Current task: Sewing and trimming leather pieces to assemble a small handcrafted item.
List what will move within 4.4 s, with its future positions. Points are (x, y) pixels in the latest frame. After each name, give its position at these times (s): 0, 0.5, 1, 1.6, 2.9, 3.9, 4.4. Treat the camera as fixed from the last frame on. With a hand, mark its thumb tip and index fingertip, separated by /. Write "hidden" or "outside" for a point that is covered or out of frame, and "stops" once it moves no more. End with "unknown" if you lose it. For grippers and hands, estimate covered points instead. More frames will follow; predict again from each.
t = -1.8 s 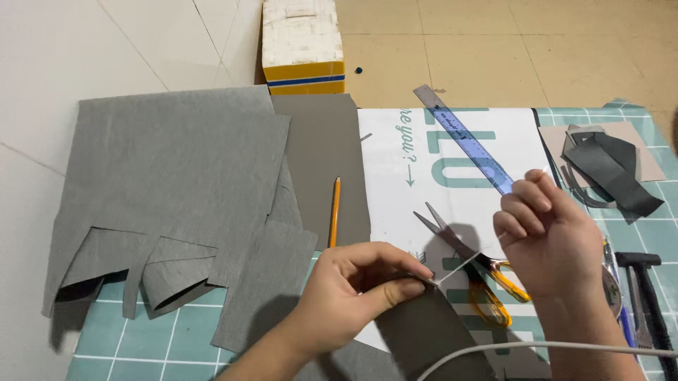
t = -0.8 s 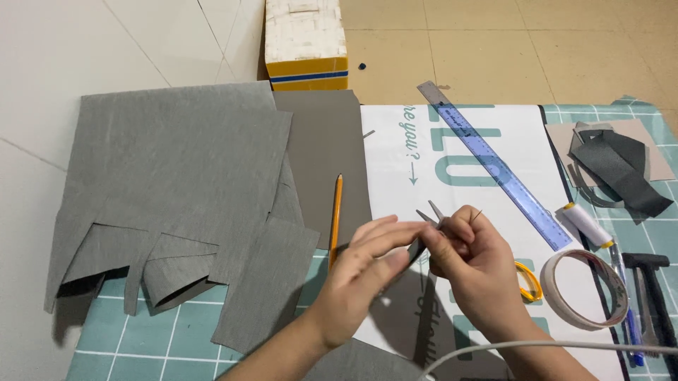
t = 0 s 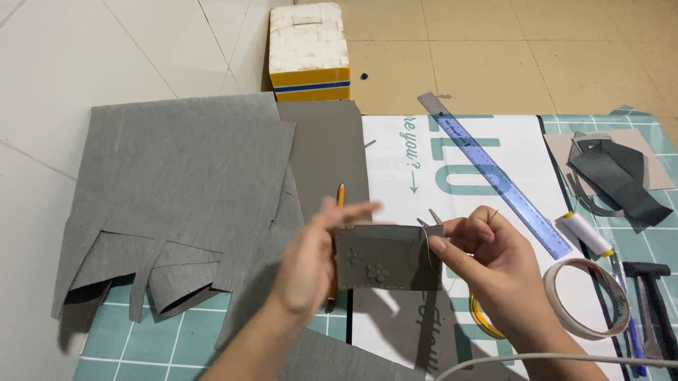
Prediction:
small dark gray stitched leather pouch: (389, 257) (393, 270) (377, 273) (376, 278) (386, 289) (397, 272) (397, 259)
sewing needle with white thread: (494, 215) (468, 219) (435, 228) (436, 225) (409, 261) stops
left hand: (325, 208)/(377, 207) (396, 262)/(397, 250) (375, 244)/(387, 236) (380, 252)/(384, 239) (387, 260)/(391, 252) (392, 258)/(399, 249) (394, 254)/(397, 252)
right hand: (442, 248)/(478, 242) (425, 257)/(459, 249) (442, 234)/(417, 238) (447, 242)/(423, 211) (424, 282)/(422, 283) (419, 281)/(414, 273) (415, 271)/(413, 257)

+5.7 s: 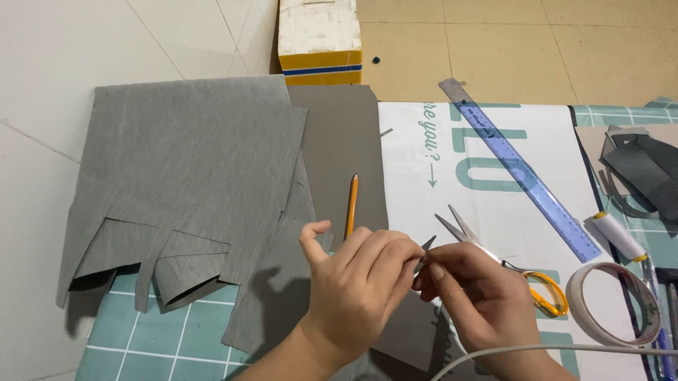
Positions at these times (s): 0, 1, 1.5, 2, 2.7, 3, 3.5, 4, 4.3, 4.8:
small dark gray stitched leather pouch: (422, 258) (421, 254) (416, 246) (416, 240) (407, 234) (383, 236) (426, 254) (427, 261) (422, 264) (456, 316)
sewing needle with white thread: (427, 260) (424, 258) (419, 259) (419, 255) (409, 247) (397, 233) (433, 270) (434, 269) (429, 269) (479, 234)
left hand: (415, 256)/(417, 257) (410, 250)/(413, 248) (404, 248)/(406, 247) (402, 245)/(405, 248) (393, 240)/(398, 232) (377, 223)/(380, 220) (416, 264)/(421, 264) (420, 265)/(421, 270) (423, 267)/(417, 273) (455, 309)/(447, 313)
right hand: (436, 276)/(423, 270) (433, 275)/(419, 273) (424, 272)/(409, 265) (433, 277)/(415, 277) (433, 266)/(408, 256) (444, 253)/(428, 234) (434, 266)/(435, 258) (436, 266)/(435, 270) (430, 281)/(438, 283) (508, 211)/(489, 209)

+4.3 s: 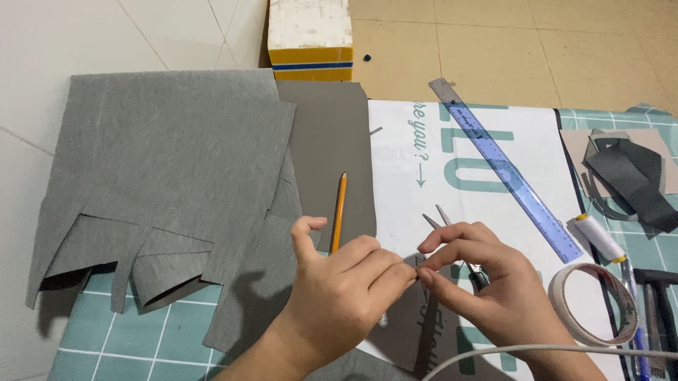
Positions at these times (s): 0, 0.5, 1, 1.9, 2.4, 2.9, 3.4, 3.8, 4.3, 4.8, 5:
small dark gray stitched leather pouch: (411, 267) (444, 319) (420, 343) (409, 317) (409, 249) (429, 251) (435, 247) (424, 251) (419, 263) (431, 259) (432, 260)
sewing needle with white thread: (417, 271) (468, 237) (556, 177) hidden hidden hidden hidden (517, 220) (460, 237) (426, 254) (425, 255)
left hand: (412, 270)/(406, 275) (443, 313)/(435, 316) (432, 318)/(436, 313) (408, 281)/(413, 260) (346, 222)/(376, 196) (427, 279)/(424, 237) (394, 256)/(416, 230) (390, 249)/(403, 229) (399, 255)/(411, 238) (402, 258)/(408, 239) (403, 259)/(410, 241)
right hand: (419, 283)/(426, 285) (497, 214)/(479, 212) (571, 188)/(572, 190) (462, 260)/(439, 266) (464, 227)/(454, 246) (449, 253)/(444, 257) (421, 300)/(414, 247) (499, 238)/(502, 201) (463, 252)/(445, 225) (437, 283)/(438, 271) (444, 287)/(440, 273)

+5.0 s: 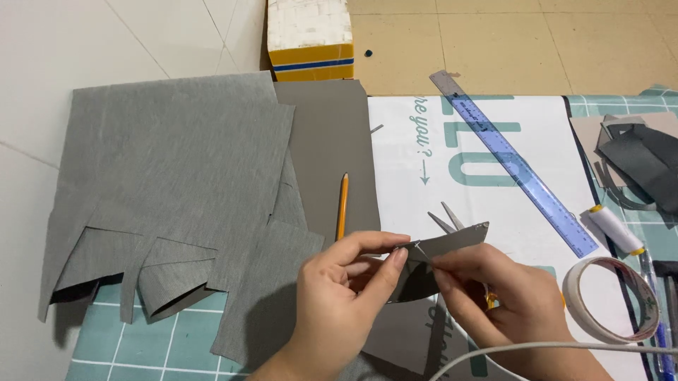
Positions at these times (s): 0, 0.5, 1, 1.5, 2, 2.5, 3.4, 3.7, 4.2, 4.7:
small dark gray stitched leather pouch: (429, 261) (427, 263) (434, 259) (423, 230) (416, 242) (421, 250) (427, 264) (448, 304) (435, 331) (425, 327)
sewing needle with white thread: (425, 256) (424, 256) (427, 259) (417, 253) (403, 229) (408, 229) (433, 254) (486, 227) (576, 179) hidden
left hand: (400, 262)/(406, 243) (401, 264)/(408, 244) (406, 276)/(412, 261) (396, 266)/(400, 251) (387, 259)/(398, 248) (396, 264)/(403, 248) (408, 285)/(423, 275) (419, 305)/(438, 301) (428, 300)/(434, 275) (413, 282)/(408, 267)
right hand: (444, 288)/(440, 274) (442, 284)/(437, 270) (437, 287)/(433, 274) (431, 278)/(428, 274) (487, 248)/(476, 258) (424, 286)/(435, 265) (435, 278)/(435, 276) (469, 263)/(467, 260) (581, 193)/(582, 197) (578, 197)/(564, 166)

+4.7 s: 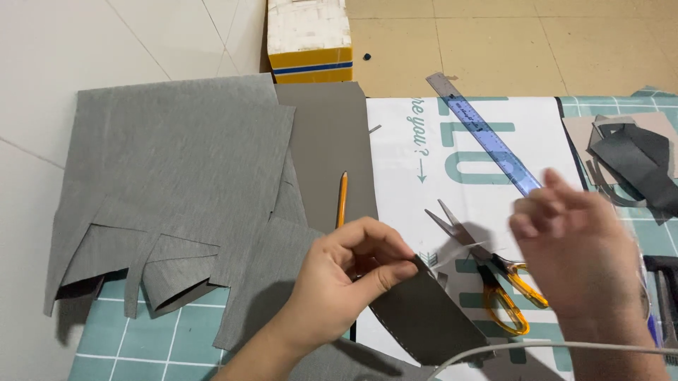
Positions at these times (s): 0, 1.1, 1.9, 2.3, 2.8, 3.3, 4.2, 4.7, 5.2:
small dark gray stitched leather pouch: (424, 315) (397, 285) (381, 254) (385, 262) (389, 265) (408, 266) (411, 258) (411, 257) (370, 235)
sewing needle with white thread: hidden hidden (442, 227) (413, 248) (414, 248) (420, 254) (415, 249) (412, 239) (378, 213)
left hand: (412, 273)/(407, 259) (390, 239)/(421, 252) (385, 243)/(388, 234) (390, 249)/(393, 236) (395, 255)/(401, 240) (401, 263)/(409, 255) (402, 263)/(409, 258) (407, 257)/(410, 256) (371, 232)/(373, 221)
right hand: (570, 192)/(557, 162) (419, 263)/(444, 266) (453, 242)/(430, 214) (423, 266)/(424, 267) (426, 268)/(426, 268) (432, 270)/(423, 264) (427, 266)/(414, 275) (428, 258)/(413, 270) (442, 251)/(436, 232)

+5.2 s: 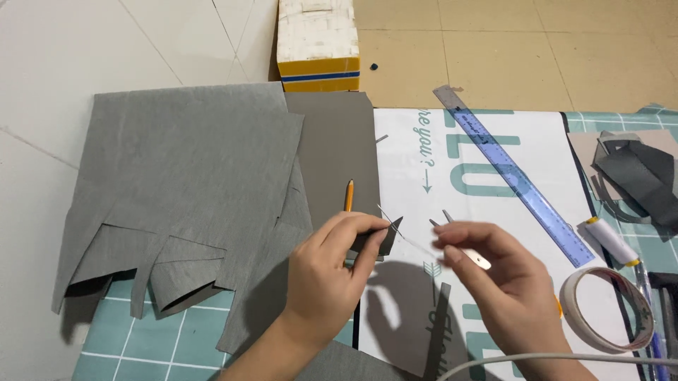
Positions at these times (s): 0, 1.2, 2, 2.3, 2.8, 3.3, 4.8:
small dark gray stitched leather pouch: (378, 239) (413, 302) (409, 303) (428, 270) (419, 262) (425, 261) (427, 285)
sewing needle with white thread: (387, 217) (574, 182) hidden hidden hidden (430, 259) (429, 260)
left hand: (379, 236)/(381, 225) (419, 282)/(427, 260) (421, 283)/(414, 277) (411, 265)/(429, 256) (395, 249)/(406, 238) (403, 259)/(407, 246) (409, 269)/(414, 254)
right hand: (450, 257)/(443, 238) (579, 194)/(566, 193) (432, 277)/(464, 261) (431, 273)/(472, 259) (466, 258)/(433, 230) (447, 271)/(454, 277) (438, 274)/(442, 272)

